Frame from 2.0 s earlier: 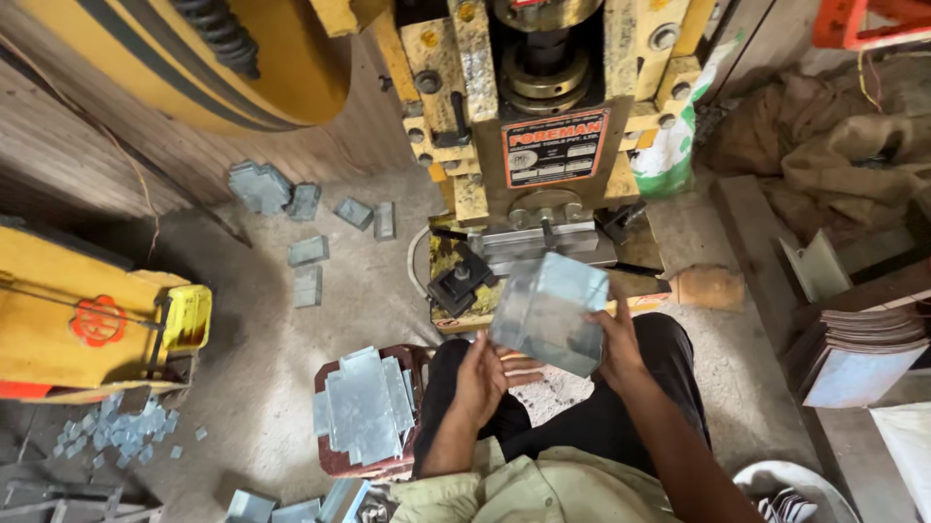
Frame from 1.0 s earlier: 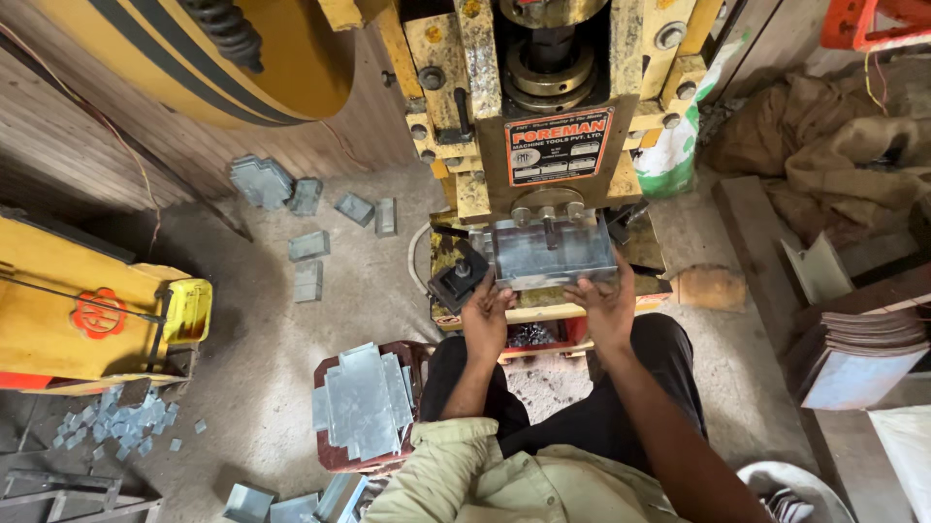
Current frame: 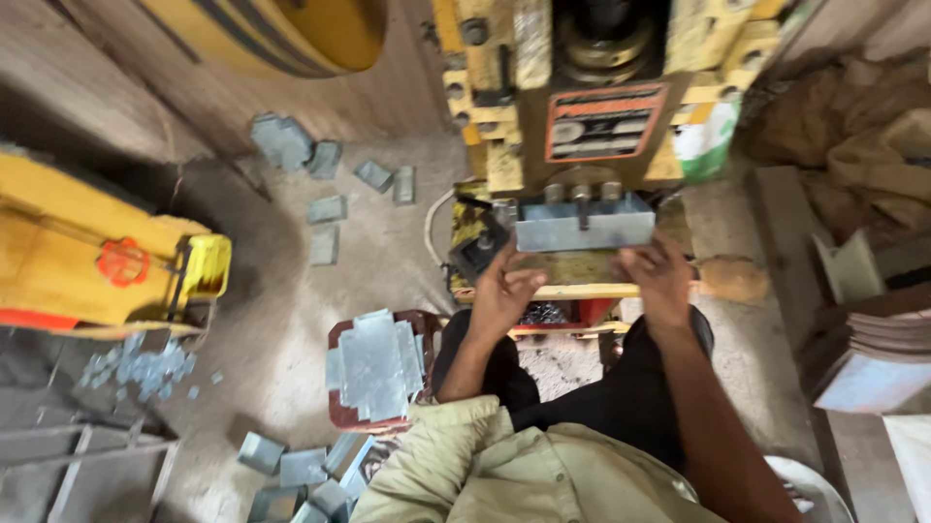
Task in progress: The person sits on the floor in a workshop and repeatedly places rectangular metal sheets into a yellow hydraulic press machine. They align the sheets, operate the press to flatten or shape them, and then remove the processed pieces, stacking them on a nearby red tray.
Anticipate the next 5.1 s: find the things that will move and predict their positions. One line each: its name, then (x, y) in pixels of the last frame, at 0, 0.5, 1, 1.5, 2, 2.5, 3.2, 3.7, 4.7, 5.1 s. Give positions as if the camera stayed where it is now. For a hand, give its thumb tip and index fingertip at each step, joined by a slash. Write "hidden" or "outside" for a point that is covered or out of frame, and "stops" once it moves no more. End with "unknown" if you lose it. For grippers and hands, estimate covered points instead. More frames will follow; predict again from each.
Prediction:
galvanized metal sheet: (585, 228) (497, 356) (305, 506) (327, 492) stops
galvanized metal sheet: (377, 365) (377, 365) (377, 365) (370, 364) (365, 333) (467, 310) (591, 273) (587, 269) (585, 269) (578, 259)
left hand: (542, 277)/(521, 242) (450, 379)/(445, 383) (329, 493)/(344, 474) (370, 393)/(382, 397) (341, 349)/(338, 350) (394, 350)/(391, 339) (504, 297)/(528, 298) (508, 282)/(524, 300) (558, 310)/(548, 284) (530, 290)/(528, 278)
right hand: (625, 254)/(639, 228) (527, 364)/(527, 330) (495, 378)/(486, 374) (540, 366)/(532, 362) (534, 357)/(527, 353) (539, 410)/(516, 365) (656, 288)/(663, 256) (670, 261)/(650, 248) (634, 365)/(620, 354) (639, 304)/(656, 270)

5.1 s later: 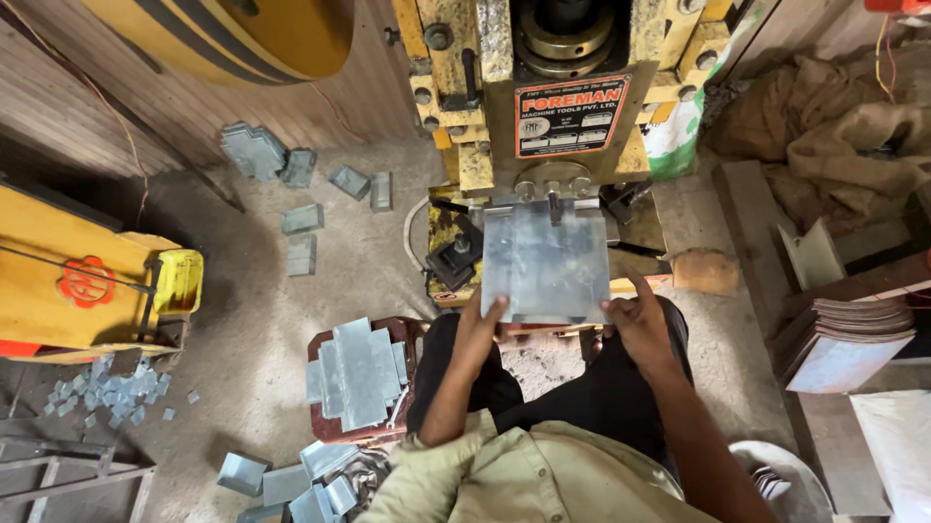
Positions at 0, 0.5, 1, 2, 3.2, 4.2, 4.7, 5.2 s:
galvanized metal sheet: (544, 263) (550, 261) (553, 251) (555, 253) (559, 236) (553, 233) (555, 309) (334, 481)
left hand: (500, 296)/(498, 285) (484, 282)/(512, 289) (460, 280)/(508, 282) (511, 306)/(516, 294) (533, 300)/(500, 262) (519, 275)/(483, 236) (481, 339)/(501, 348) (329, 505)/(343, 509)
right hand: (604, 304)/(619, 270) (633, 272)/(613, 268) (611, 235)/(590, 235) (570, 291)/(566, 296) (584, 273)/(620, 244) (578, 258)/(616, 220) (606, 309)/(617, 299) (466, 393)/(458, 389)

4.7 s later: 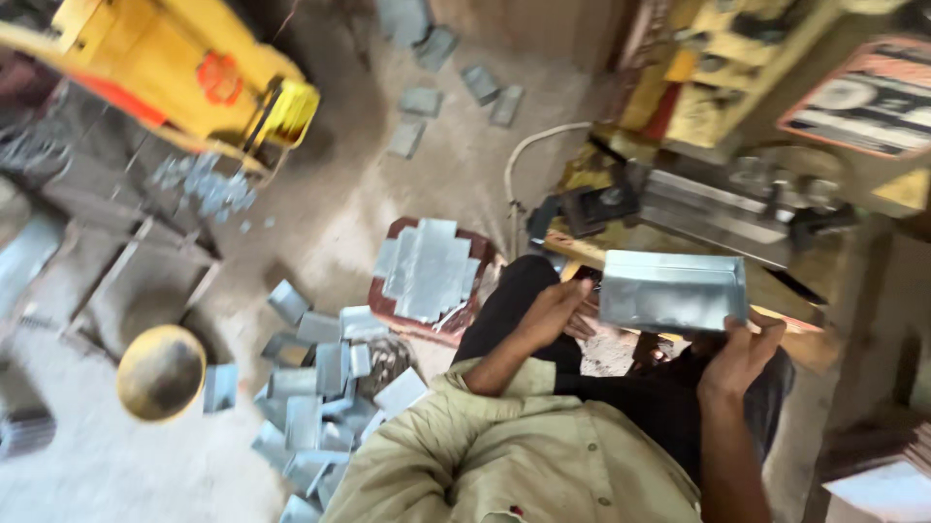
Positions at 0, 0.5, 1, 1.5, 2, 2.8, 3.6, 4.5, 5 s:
galvanized metal sheet: (672, 291) (372, 337) (304, 351) (304, 351) (304, 351) (304, 351) hidden hidden hidden
galvanized metal sheet: (432, 269) (432, 269) (432, 269) (429, 265) (426, 263) (418, 242) (575, 265) (691, 257) (691, 247)
left hand: (588, 283)/(599, 301) (367, 355)/(375, 363) (430, 306)/(383, 291) (440, 309)/(394, 288) (426, 313)/(382, 287) (407, 279)/(395, 274) (523, 309)/(526, 283) (623, 256)/(631, 252) (615, 247)/(630, 244)
right hand: (734, 317)/(750, 313) (542, 325)/(533, 317) (563, 324)/(557, 319) (595, 347)/(588, 341) (586, 336)/(580, 333) (583, 322)/(574, 317) (636, 371)/(633, 317) (729, 325)/(722, 316) (766, 303)/(767, 279)

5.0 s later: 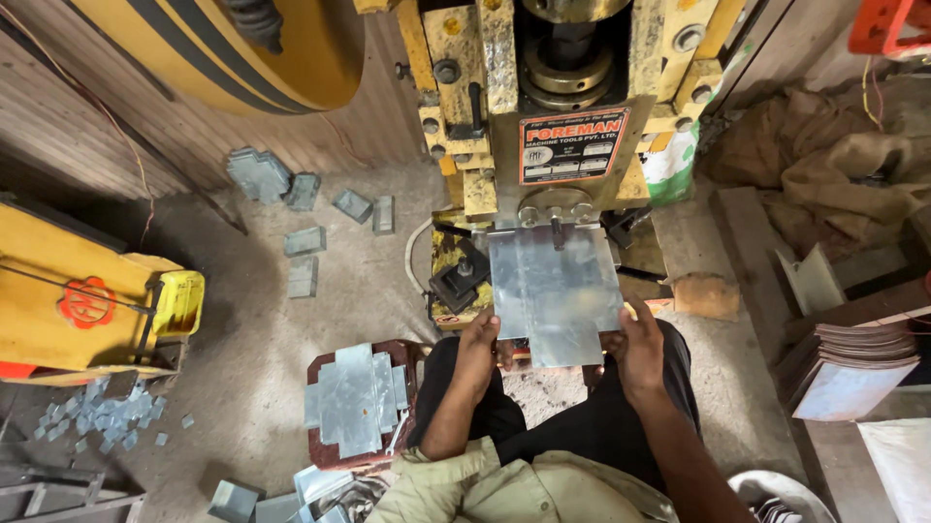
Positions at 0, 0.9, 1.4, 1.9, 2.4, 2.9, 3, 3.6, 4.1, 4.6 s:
galvanized metal sheet: (554, 291) (578, 279) (536, 286) (551, 281) (550, 277) (555, 262) (570, 266) (548, 270) (552, 244) (569, 291)
left hand: (495, 319)/(508, 310) (482, 315)/(521, 305) (498, 322)/(498, 318) (498, 324)/(504, 308) (474, 314)/(503, 324) (481, 301)/(527, 318) (493, 303)/(530, 313) (501, 308)/(503, 291) (534, 311)/(538, 306) (560, 319)/(573, 333)
right hand: (623, 312)/(616, 291) (622, 294)/(624, 275) (632, 306)/(641, 285) (620, 311)/(619, 291) (654, 284)/(615, 285) (616, 253)/(605, 256) (622, 272)/(611, 260) (561, 308)/(553, 313) (579, 318)/(565, 315) (649, 294)/(605, 294)

